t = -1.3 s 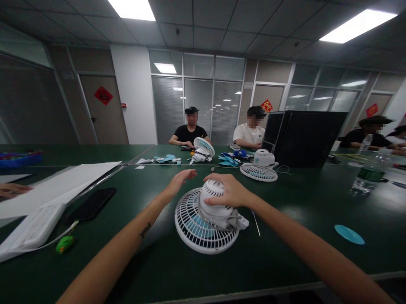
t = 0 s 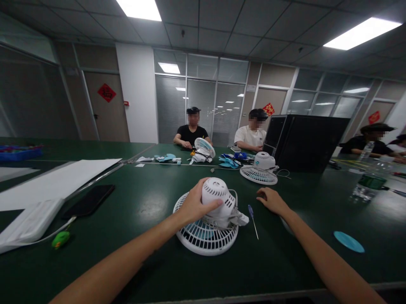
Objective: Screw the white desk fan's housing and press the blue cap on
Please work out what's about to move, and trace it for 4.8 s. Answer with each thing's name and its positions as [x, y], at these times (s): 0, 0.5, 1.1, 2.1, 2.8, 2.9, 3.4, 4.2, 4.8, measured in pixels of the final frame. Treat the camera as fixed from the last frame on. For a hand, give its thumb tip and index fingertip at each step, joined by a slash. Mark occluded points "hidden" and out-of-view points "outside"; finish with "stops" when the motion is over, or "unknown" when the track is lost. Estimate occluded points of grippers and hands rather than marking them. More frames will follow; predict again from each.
blue-handled screwdriver: [252, 219] [252, 219] [252, 219] [252, 219] [251, 218] [260, 222] [255, 211] [248, 191] [234, 158]
round blue cap: [349, 241] [349, 241] [349, 241] [349, 241] [349, 241] [349, 241] [348, 243] [260, 225] [260, 225]
small metal screw: [259, 200] [259, 200] [258, 198] [202, 191] hidden hidden hidden hidden hidden
left hand: [221, 201]/[214, 181] [221, 201]/[214, 181] [221, 201]/[214, 181] [216, 204]/[213, 181] [215, 203]/[213, 181] [215, 204]/[213, 181] [215, 204]/[213, 181] [215, 203]/[214, 180] [216, 192]/[214, 181]
right hand: [258, 198]/[257, 197] [264, 196]/[263, 196] [259, 198]/[258, 200] [222, 188]/[218, 192] [246, 205]/[255, 211] [246, 202]/[253, 208] [319, 209]/[332, 219] [242, 191]/[241, 195] [231, 142]/[227, 138]

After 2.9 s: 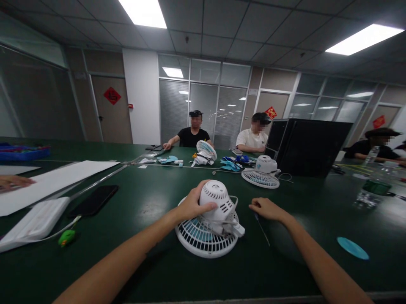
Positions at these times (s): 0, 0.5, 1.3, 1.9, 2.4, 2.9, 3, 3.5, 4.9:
white desk fan: [209, 220] [209, 220] [210, 221] [211, 222] [212, 221] [217, 214] stops
blue-handled screwdriver: [261, 226] [256, 215] [248, 195] [236, 162] [236, 165] [233, 166] [231, 167] [229, 169] [229, 170]
round blue cap: [353, 247] [351, 249] [260, 229] stops
left hand: [216, 206]/[214, 184] [216, 206]/[215, 184] [216, 206]/[215, 183] [217, 194]/[215, 184] [221, 200]/[216, 181] stops
right hand: [247, 205]/[254, 211] [321, 215]/[334, 224] [243, 195]/[242, 199] [232, 146]/[229, 142] [231, 149]/[228, 146] [228, 151]/[226, 148] [227, 152]/[225, 150] [222, 156]/[220, 152] [223, 155]/[224, 153]

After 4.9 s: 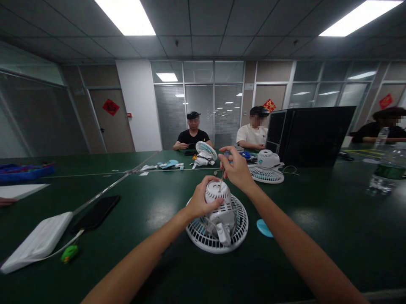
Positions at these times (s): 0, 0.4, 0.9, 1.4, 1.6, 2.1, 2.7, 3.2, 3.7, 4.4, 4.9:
left hand: [223, 200]/[219, 183] [222, 200]/[220, 191] [223, 200]/[220, 195] [223, 201]/[220, 195] [223, 200]/[220, 195] [224, 196]/[221, 190] [226, 189]/[223, 194] stops
right hand: [219, 155]/[220, 152] [219, 155]/[220, 153] [219, 153]/[220, 151] [216, 157]/[214, 152] [215, 158]/[213, 152] [215, 159]/[210, 152] [219, 156]/[210, 149] [218, 157]/[212, 151] [215, 159]/[215, 154] [217, 162]/[214, 156] [211, 164]/[219, 155]

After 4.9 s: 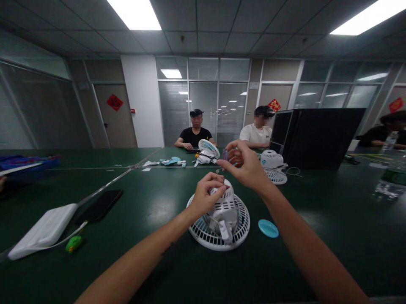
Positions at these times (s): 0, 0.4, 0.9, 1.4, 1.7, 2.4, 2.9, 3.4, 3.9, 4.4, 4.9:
white desk fan: [219, 215] [219, 216] [218, 216] [219, 215] [218, 215] [215, 208] stops
blue-handled screwdriver: [225, 167] [225, 168] [251, 156] [253, 205] [251, 202] stops
round blue cap: [268, 228] [268, 228] [268, 228] [268, 228] [268, 228] [262, 217] [245, 184] [216, 178] stops
left hand: [228, 186]/[228, 192] [227, 187]/[228, 191] [226, 186]/[228, 191] [228, 194]/[230, 188] [228, 193]/[230, 187] [223, 188]/[224, 181] [223, 192]/[213, 171] stops
right hand: [216, 162]/[224, 153] [221, 159]/[220, 150] [245, 145]/[249, 140] [245, 195]/[250, 194] [251, 208]/[259, 203] [261, 220]/[254, 206] [246, 183]/[240, 177] [212, 182]/[207, 177] [215, 180]/[213, 175] [213, 184]/[210, 178] [217, 184]/[211, 176]

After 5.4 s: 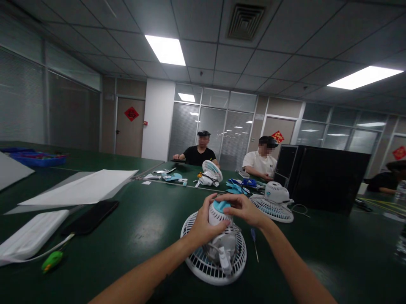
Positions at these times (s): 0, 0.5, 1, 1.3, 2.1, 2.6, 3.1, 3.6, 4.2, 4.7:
left hand: [227, 223]/[218, 195] [226, 223]/[219, 197] [221, 211]/[220, 204] [223, 208]/[225, 206] [228, 212]/[226, 204] [228, 212]/[229, 203] [228, 212]/[230, 204] [227, 212]/[228, 196] [225, 213]/[229, 202] [223, 215]/[230, 203]
right hand: [222, 212]/[215, 202] [224, 212]/[216, 201] [225, 213]/[217, 197] [219, 227]/[226, 196] [219, 227]/[223, 200] [218, 228]/[223, 201] [217, 228]/[223, 198] [218, 227]/[223, 199] stops

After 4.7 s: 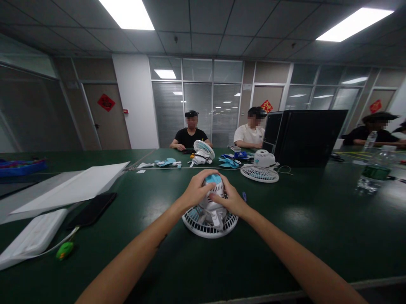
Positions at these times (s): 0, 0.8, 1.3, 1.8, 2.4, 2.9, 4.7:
white desk fan: [211, 208] [211, 208] [212, 207] [211, 207] [217, 203] [250, 181] [298, 195]
round blue cap: [213, 180] [212, 179] [215, 179] [215, 178] [221, 175] [256, 156] [309, 172]
left hand: [214, 184]/[220, 173] [216, 180]/[217, 171] [211, 181]/[218, 171] [203, 175]/[207, 167] [182, 190]/[182, 187] [184, 194]/[184, 190] [184, 194]/[184, 190]
right hand: [209, 195]/[212, 174] [210, 195]/[212, 172] [210, 195]/[213, 172] [210, 195]/[215, 176] [217, 190]/[222, 173] [249, 167]/[257, 155] [310, 165]/[310, 176]

